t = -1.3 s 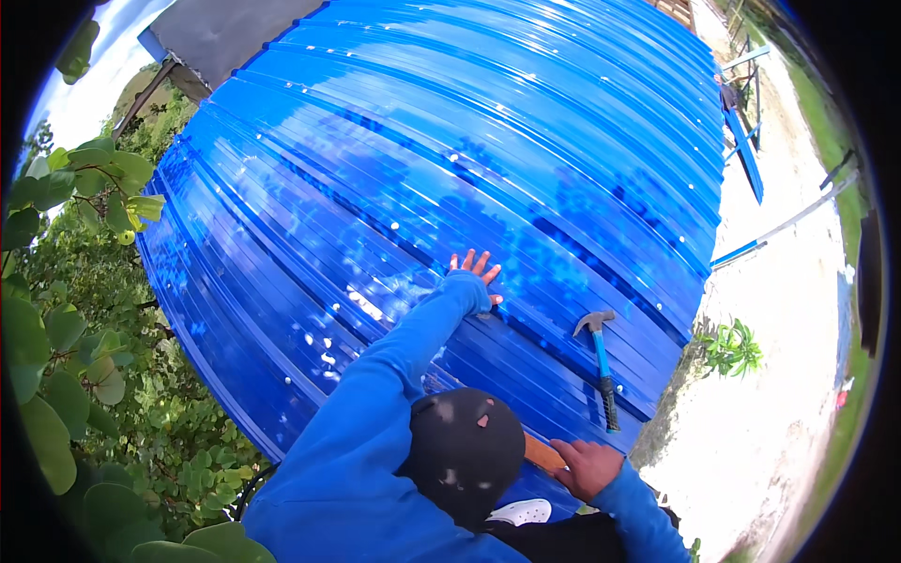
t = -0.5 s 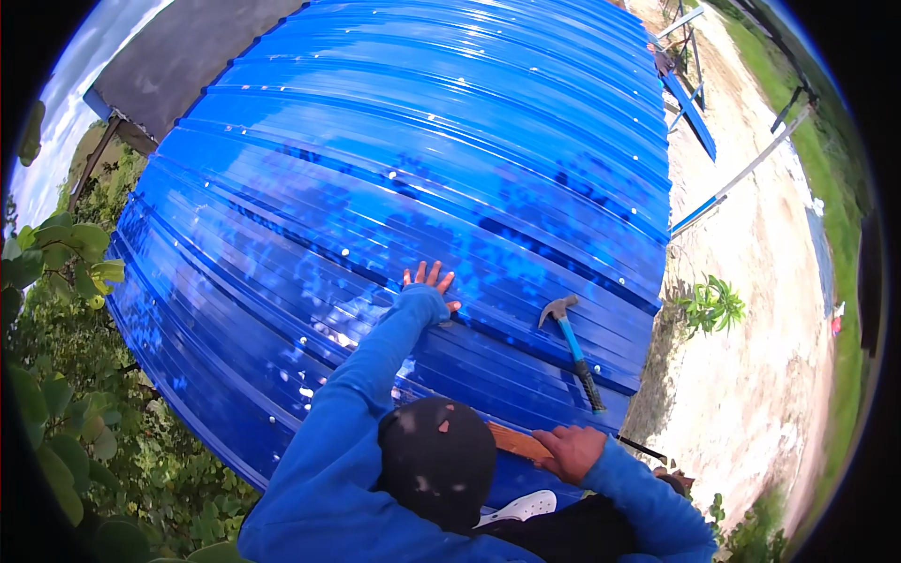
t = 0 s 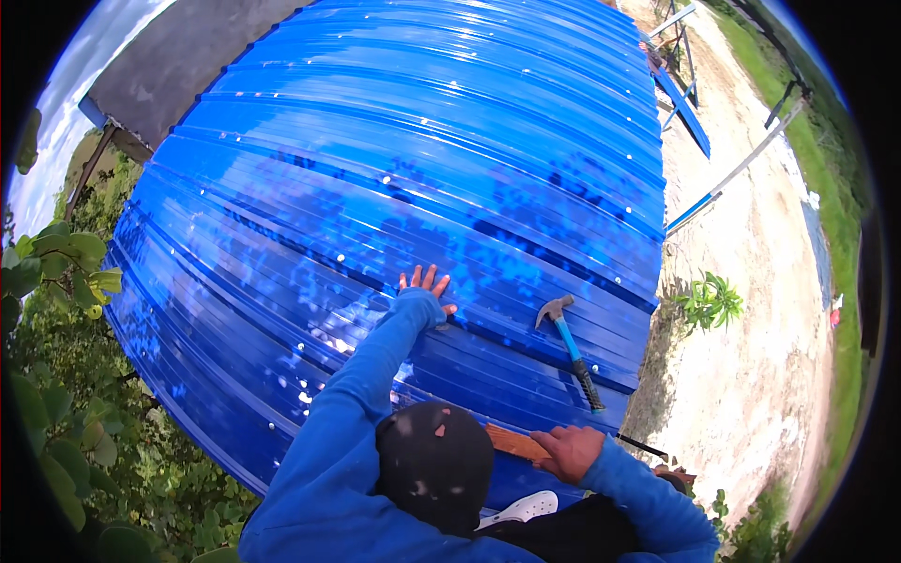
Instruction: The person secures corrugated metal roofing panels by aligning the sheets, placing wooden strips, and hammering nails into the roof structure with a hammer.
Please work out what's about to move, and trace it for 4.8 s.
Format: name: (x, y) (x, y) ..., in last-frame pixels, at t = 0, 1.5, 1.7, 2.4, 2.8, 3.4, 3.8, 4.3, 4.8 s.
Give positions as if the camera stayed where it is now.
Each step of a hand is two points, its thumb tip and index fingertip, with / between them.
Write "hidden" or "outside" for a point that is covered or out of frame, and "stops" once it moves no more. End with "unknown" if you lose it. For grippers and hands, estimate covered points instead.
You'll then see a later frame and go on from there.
claw hammer with blue and black handle: (570, 343) (574, 347) (567, 350) (594, 343) (612, 367) (611, 370) (603, 366) (599, 376) (614, 368)
right hand: (536, 466)/(536, 436) (574, 384)/(587, 369) (567, 400)/(576, 373) (641, 363)/(635, 344) (657, 385)/(652, 370) (634, 389)/(636, 377) (635, 387)/(637, 371) (603, 389)/(606, 379) (615, 379)/(619, 373)

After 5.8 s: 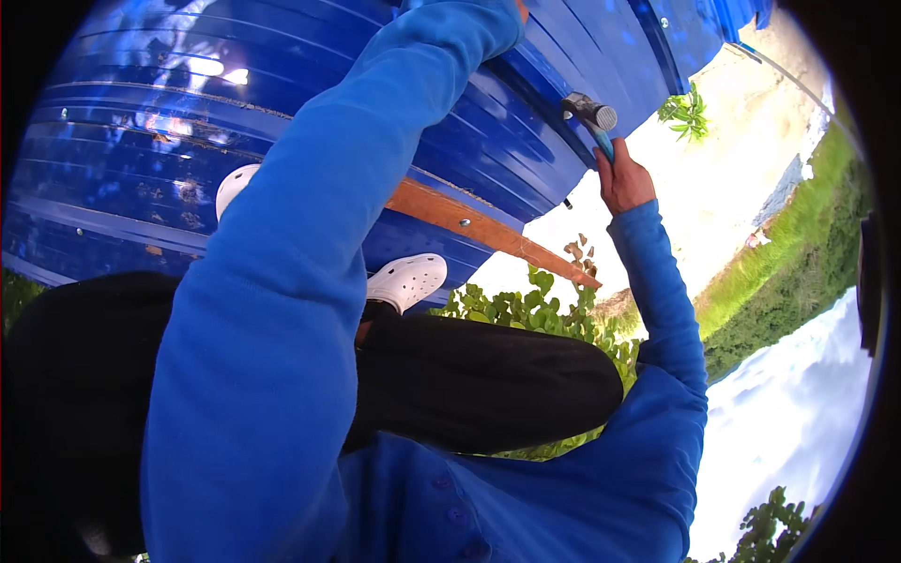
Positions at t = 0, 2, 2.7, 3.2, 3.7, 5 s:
claw hammer with blue and black handle: (600, 138) (446, 205) (448, 168) (458, 180) (460, 183) (457, 195)
right hand: (591, 150)/(606, 150) (451, 236)/(454, 223) (433, 213)/(442, 192) (445, 231)/(456, 207) (401, 255)/(412, 223) (411, 258)/(418, 243)

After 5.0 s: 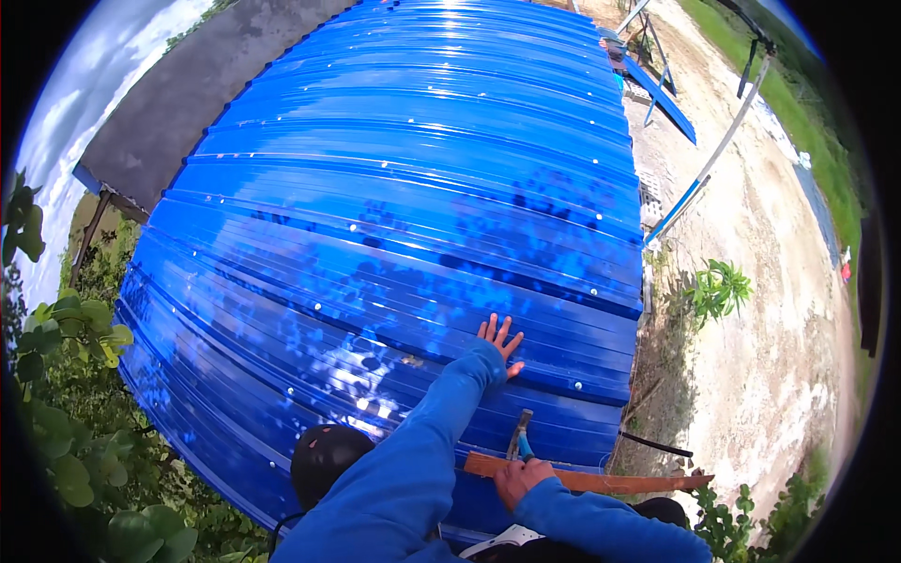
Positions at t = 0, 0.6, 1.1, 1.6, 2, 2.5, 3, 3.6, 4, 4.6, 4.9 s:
claw hammer with blue and black handle: (524, 446) (523, 445) (522, 445) (523, 444) (522, 444) (521, 444) (521, 444) (523, 443) (522, 446) (591, 405) (577, 379)
right hand: (508, 485)/(511, 478) (507, 484)/(510, 477) (506, 484)/(509, 477) (504, 483)/(508, 477) (503, 483)/(507, 476) (503, 485)/(505, 476) (503, 485)/(506, 475) (508, 481)/(510, 472) (525, 473)/(528, 462) (632, 407)/(628, 405) (630, 389)/(623, 379)

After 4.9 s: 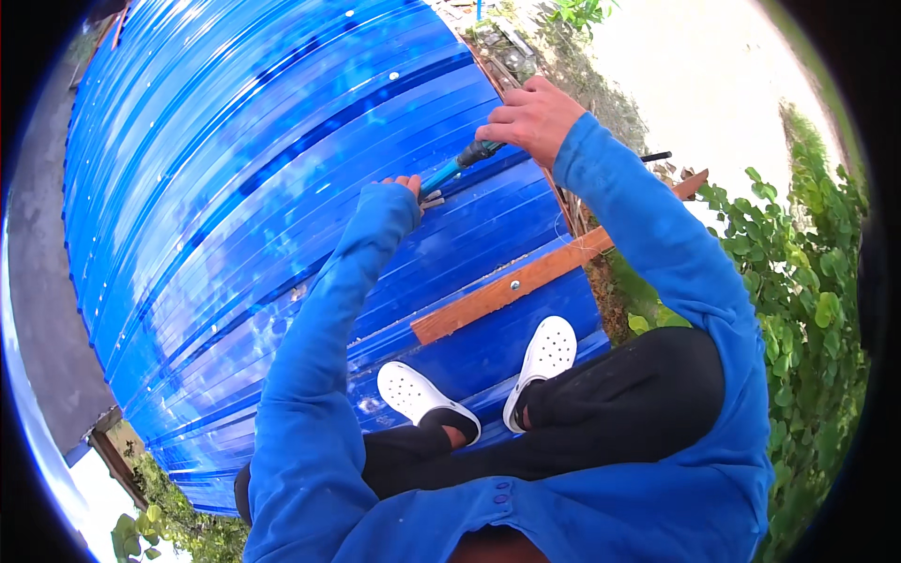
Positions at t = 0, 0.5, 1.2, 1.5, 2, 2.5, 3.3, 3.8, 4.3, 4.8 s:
claw hammer with blue and black handle: (448, 170) (490, 144) (475, 151) (469, 162) (472, 154) (487, 159) (479, 156) (498, 151) (466, 163) (463, 167)
left hand: (429, 204)/(419, 176) (444, 185)/(433, 177) (435, 190)/(430, 179) (424, 194)/(420, 183) (434, 191)/(429, 181) (444, 186)/(441, 176) (440, 189)/(434, 181) (429, 185)/(427, 175) (425, 193)/(416, 184) (438, 195)/(430, 186)
right hand: (511, 136)/(493, 132) (557, 87)/(556, 86) (543, 71)/(543, 60) (536, 65)/(543, 57) (526, 74)/(534, 62) (543, 89)/(550, 75) (540, 88)/(549, 77) (546, 94)/(553, 80) (533, 92)/(540, 74) (537, 97)/(544, 85)

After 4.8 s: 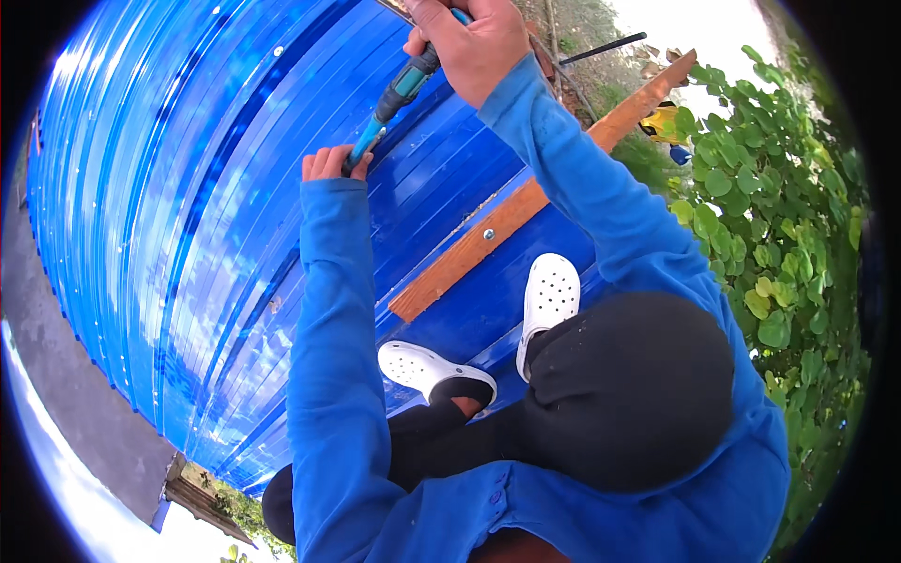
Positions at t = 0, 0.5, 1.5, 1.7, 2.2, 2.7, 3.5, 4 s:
claw hammer with blue and black handle: (377, 124) (416, 206) (452, 181) (451, 176) (463, 177) (454, 185) stops
left hand: (373, 156)/(360, 150) (353, 221)/(345, 190) (358, 191)/(323, 161) (366, 191)/(338, 154) (362, 197)/(346, 156) stops
right hand: (427, 8)/outside (496, 192)/(491, 180) (502, 187)/(495, 157) (508, 182)/(498, 152) (520, 185)/(503, 156) (513, 192)/(497, 163) (503, 196)/(492, 166) (505, 194)/(492, 165)

